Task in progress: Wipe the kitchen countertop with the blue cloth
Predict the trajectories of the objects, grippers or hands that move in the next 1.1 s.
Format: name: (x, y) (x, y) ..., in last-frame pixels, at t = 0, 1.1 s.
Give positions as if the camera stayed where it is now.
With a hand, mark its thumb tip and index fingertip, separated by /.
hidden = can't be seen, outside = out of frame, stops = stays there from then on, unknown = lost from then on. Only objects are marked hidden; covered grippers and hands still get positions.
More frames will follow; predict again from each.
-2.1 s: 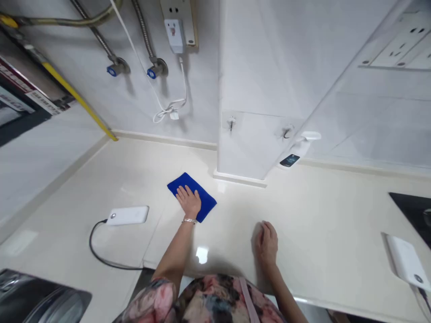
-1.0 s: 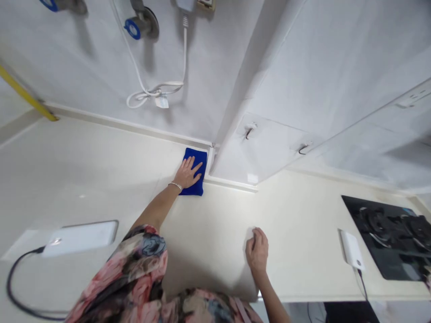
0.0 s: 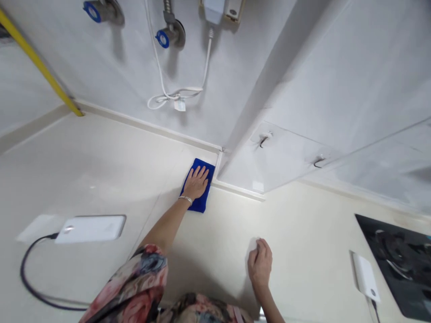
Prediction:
blue cloth: (198, 185) (195, 201)
left hand: (206, 180)/(208, 170) (205, 195)/(205, 183)

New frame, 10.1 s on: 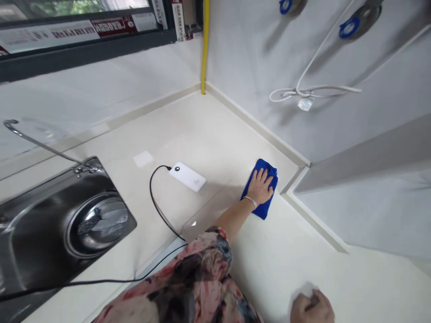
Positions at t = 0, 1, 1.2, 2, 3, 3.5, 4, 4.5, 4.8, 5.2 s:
blue cloth: (260, 188) (249, 249) (248, 247) (263, 199) (275, 175) (278, 172) (278, 171) (276, 176) (277, 173) (278, 170)
left hand: (272, 187)/(272, 176) (264, 255)/(269, 239) (263, 256)/(269, 241) (275, 200)/(276, 189) (288, 176)/(292, 171) (294, 168)/(298, 168) (297, 169)/(300, 163) (292, 175)/(297, 170) (293, 172)/(297, 168) (295, 169)/(299, 165)

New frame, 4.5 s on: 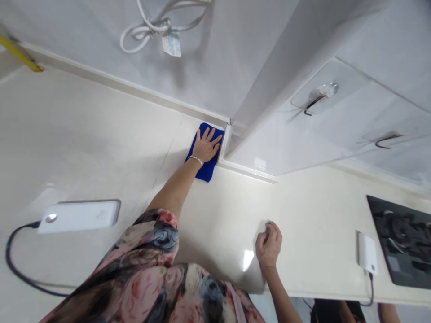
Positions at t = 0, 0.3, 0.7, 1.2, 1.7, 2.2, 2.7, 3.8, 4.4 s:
blue cloth: (205, 153) (206, 148) (206, 145) (200, 163) (200, 194) (214, 200) (231, 200) (256, 200) (216, 191)
left hand: (218, 144)/(221, 136) (218, 141)/(221, 134) (219, 137)/(222, 130) (214, 155)/(217, 147) (215, 185)/(216, 171) (230, 191)/(229, 177) (249, 193)/(248, 178) (274, 207)/(280, 201) (235, 191)/(241, 183)

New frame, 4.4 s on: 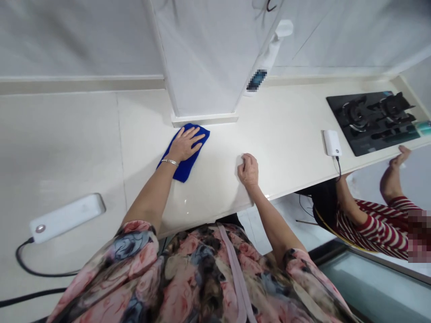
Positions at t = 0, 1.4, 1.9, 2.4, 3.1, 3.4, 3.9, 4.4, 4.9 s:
blue cloth: (185, 152) (210, 198) (231, 197) (249, 182) (236, 165) (205, 167) (174, 189) (174, 208) (143, 199)
left hand: (201, 144)/(205, 136) (226, 196)/(228, 181) (247, 204)/(257, 195) (265, 182)/(271, 177) (248, 157)/(249, 147) (214, 152)/(211, 143) (175, 173)/(168, 162) (173, 192)/(165, 181) (143, 179)/(134, 169)
right hand: (243, 166)/(241, 157) (274, 178)/(272, 168) (275, 177)/(272, 168) (276, 177)/(272, 167) (277, 178)/(274, 168) stops

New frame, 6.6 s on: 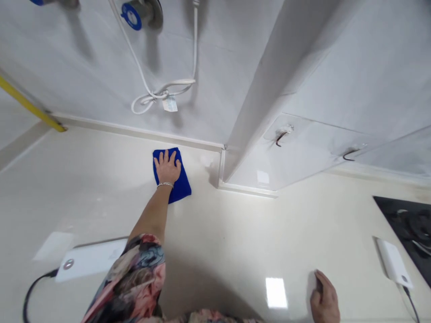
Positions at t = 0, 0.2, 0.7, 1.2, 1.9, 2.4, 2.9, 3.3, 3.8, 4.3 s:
blue cloth: (171, 175) (172, 169) (173, 169) (191, 190) (200, 216) (201, 210) (203, 193) (205, 179) (208, 171) (203, 180)
left hand: (178, 160)/(174, 152) (179, 156)/(176, 148) (180, 157)/(176, 149) (202, 179)/(202, 169) (213, 204)/(214, 191) (213, 196)/(215, 186) (214, 183)/(217, 173) (216, 169)/(218, 161) (218, 160)/(219, 153) (214, 170)/(214, 161)

